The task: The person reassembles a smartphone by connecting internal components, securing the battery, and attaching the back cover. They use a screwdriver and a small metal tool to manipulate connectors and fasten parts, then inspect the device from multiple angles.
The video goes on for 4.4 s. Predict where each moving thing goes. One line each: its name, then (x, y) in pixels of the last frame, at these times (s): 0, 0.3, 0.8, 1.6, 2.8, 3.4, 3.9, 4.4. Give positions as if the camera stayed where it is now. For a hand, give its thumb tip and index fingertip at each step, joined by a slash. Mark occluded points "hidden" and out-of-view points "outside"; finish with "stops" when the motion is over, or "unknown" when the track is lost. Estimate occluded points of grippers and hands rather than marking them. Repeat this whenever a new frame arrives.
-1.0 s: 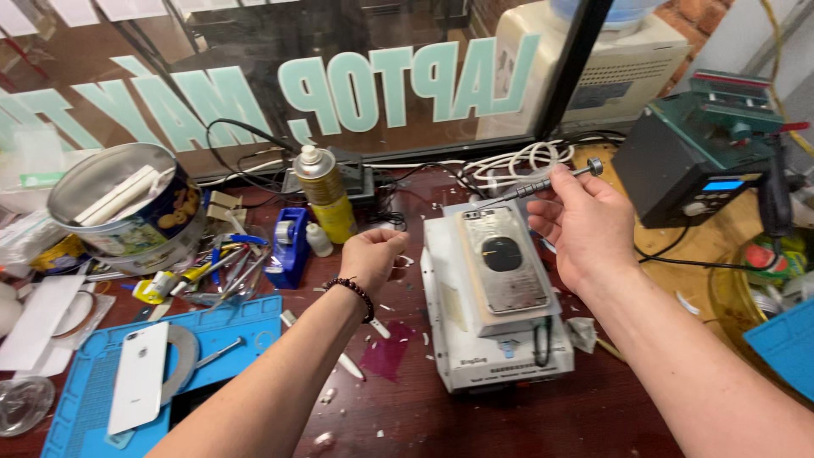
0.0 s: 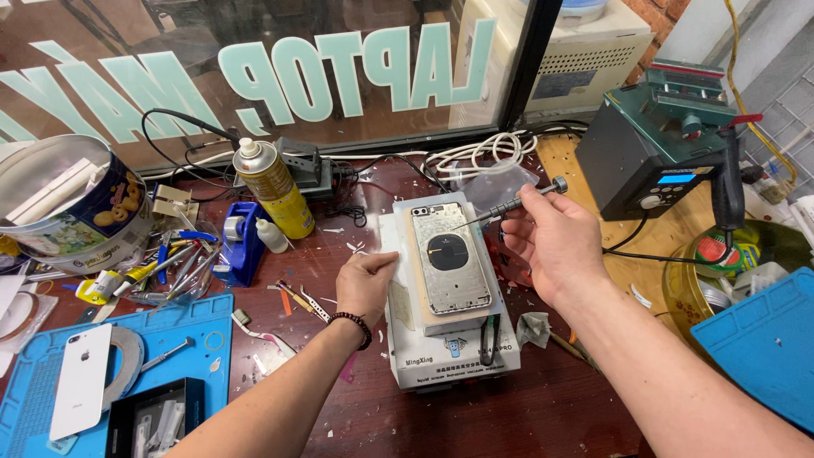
smartphone with exposed back: (449, 257) (449, 257) (449, 257) (449, 256) (429, 216) (449, 210) (456, 214) (460, 213)
gray precision screwdriver: (511, 206) (530, 203) (473, 189) (496, 224) (493, 214) (501, 147) (512, 147) (532, 152)
left hand: (392, 265)/(396, 256) (378, 251)/(380, 252) (408, 192)/(425, 217) (416, 235)/(424, 255) (412, 231)/(393, 204) (460, 182)/(455, 164) (485, 182)/(474, 176) (498, 189)/(482, 176)
right hand: (528, 189)/(522, 203) (546, 184)/(536, 191) (441, 196)/(432, 195) (476, 231)/(477, 244) (478, 220)/(477, 230) (474, 149)/(475, 146) (488, 156)/(487, 151) (504, 164)/(500, 165)

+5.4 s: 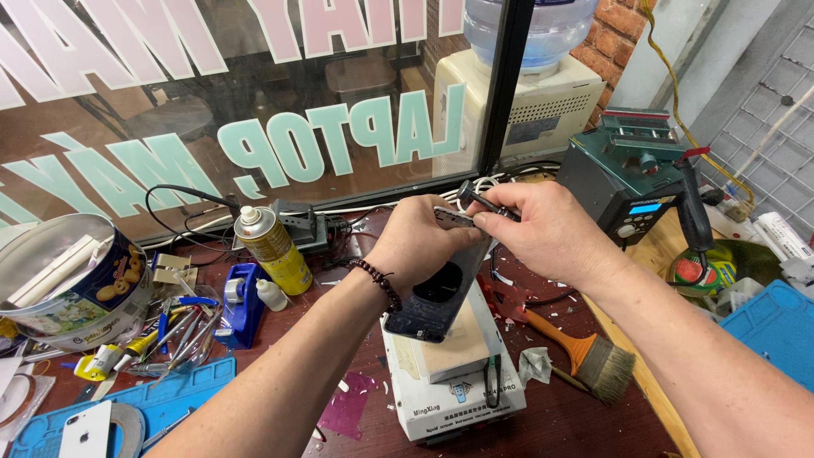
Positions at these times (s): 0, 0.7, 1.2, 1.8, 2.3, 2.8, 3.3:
gray precision screwdriver: (500, 210) (504, 230) (538, 195) (476, 163) (474, 166) (473, 165) (457, 157)
left hand: (480, 237)/(473, 230) (467, 226)/(469, 212) (459, 224)/(460, 211) (453, 231)/(457, 218) stops
right hand: (479, 217)/(471, 210) (485, 229)/(469, 207) (514, 186)/(502, 176) (473, 151)/(503, 114) (470, 156)/(494, 117) (468, 157)/(491, 117) (444, 157)/(456, 105)

